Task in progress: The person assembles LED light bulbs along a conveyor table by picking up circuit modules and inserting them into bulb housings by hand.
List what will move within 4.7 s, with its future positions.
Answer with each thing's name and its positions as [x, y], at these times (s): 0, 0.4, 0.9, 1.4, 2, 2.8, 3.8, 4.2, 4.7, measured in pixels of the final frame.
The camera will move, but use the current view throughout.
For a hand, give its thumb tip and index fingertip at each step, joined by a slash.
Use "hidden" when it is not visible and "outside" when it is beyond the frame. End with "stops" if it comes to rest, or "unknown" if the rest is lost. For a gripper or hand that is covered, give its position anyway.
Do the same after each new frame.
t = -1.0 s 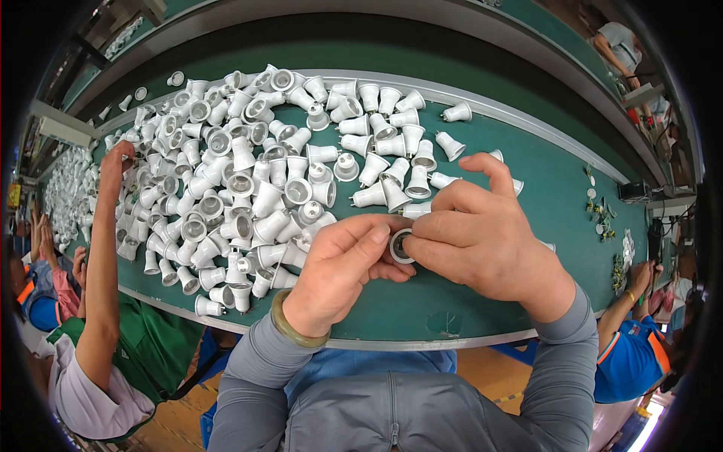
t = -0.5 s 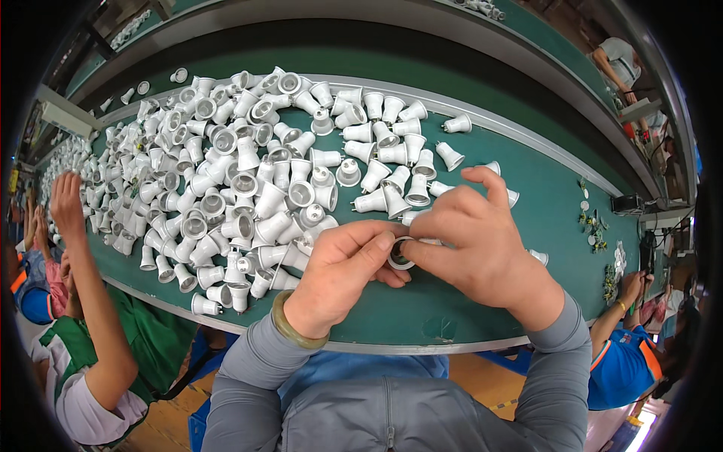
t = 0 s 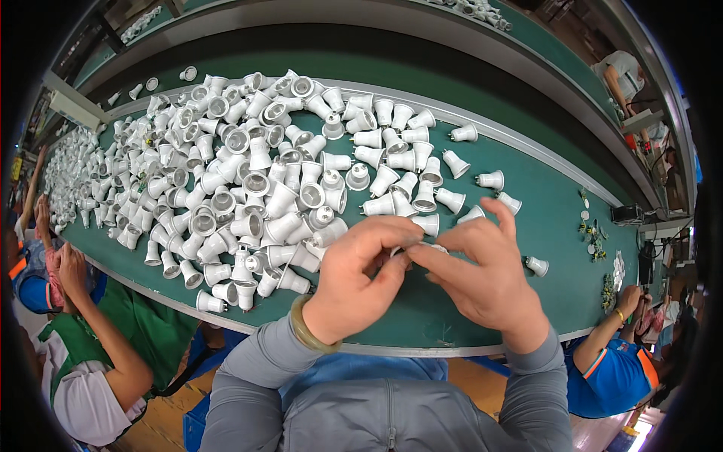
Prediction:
white bulb housing: [399, 252] [404, 244] [420, 264] [409, 252] [404, 252] [401, 245] [404, 230] [401, 232] [399, 237]
LED circuit module with white disc: hidden hidden hidden hidden hidden [403, 244] [419, 225] [414, 232] [411, 240]
left hand: [399, 257]/[413, 232] [407, 276]/[433, 271] [404, 269]/[419, 254] [407, 284]/[431, 283] [405, 284]/[428, 279] [393, 259]/[413, 227] [400, 245]/[409, 213] [396, 239]/[404, 218] [396, 239]/[402, 222]
right hand: [430, 278]/[420, 255] [432, 277]/[434, 279] [423, 275]/[427, 270] [422, 295]/[422, 296] [420, 294]/[420, 294] [413, 241]/[423, 238] [423, 230]/[424, 221] [419, 232]/[419, 223] [418, 242]/[418, 232]

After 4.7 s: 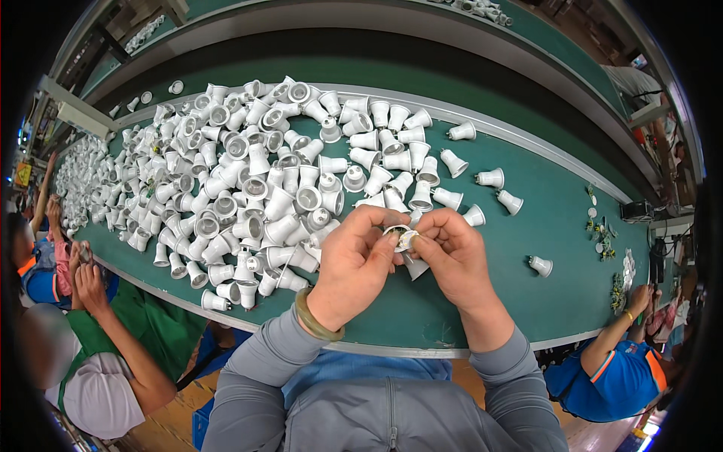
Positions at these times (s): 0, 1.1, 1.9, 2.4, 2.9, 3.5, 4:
white bulb housing: [395, 237] [411, 242] [405, 245] [395, 246] [386, 279] hidden hidden
left hand: [393, 240]/[398, 222] [395, 251]/[411, 234] [391, 245]/[402, 227] [381, 240]/[394, 227] [362, 269]/[368, 258] outside outside
right hand: [415, 241]/[415, 232] [406, 250]/[415, 236] [408, 253]/[420, 241] [412, 267]/[418, 248] [422, 279]/[421, 276] outside outside

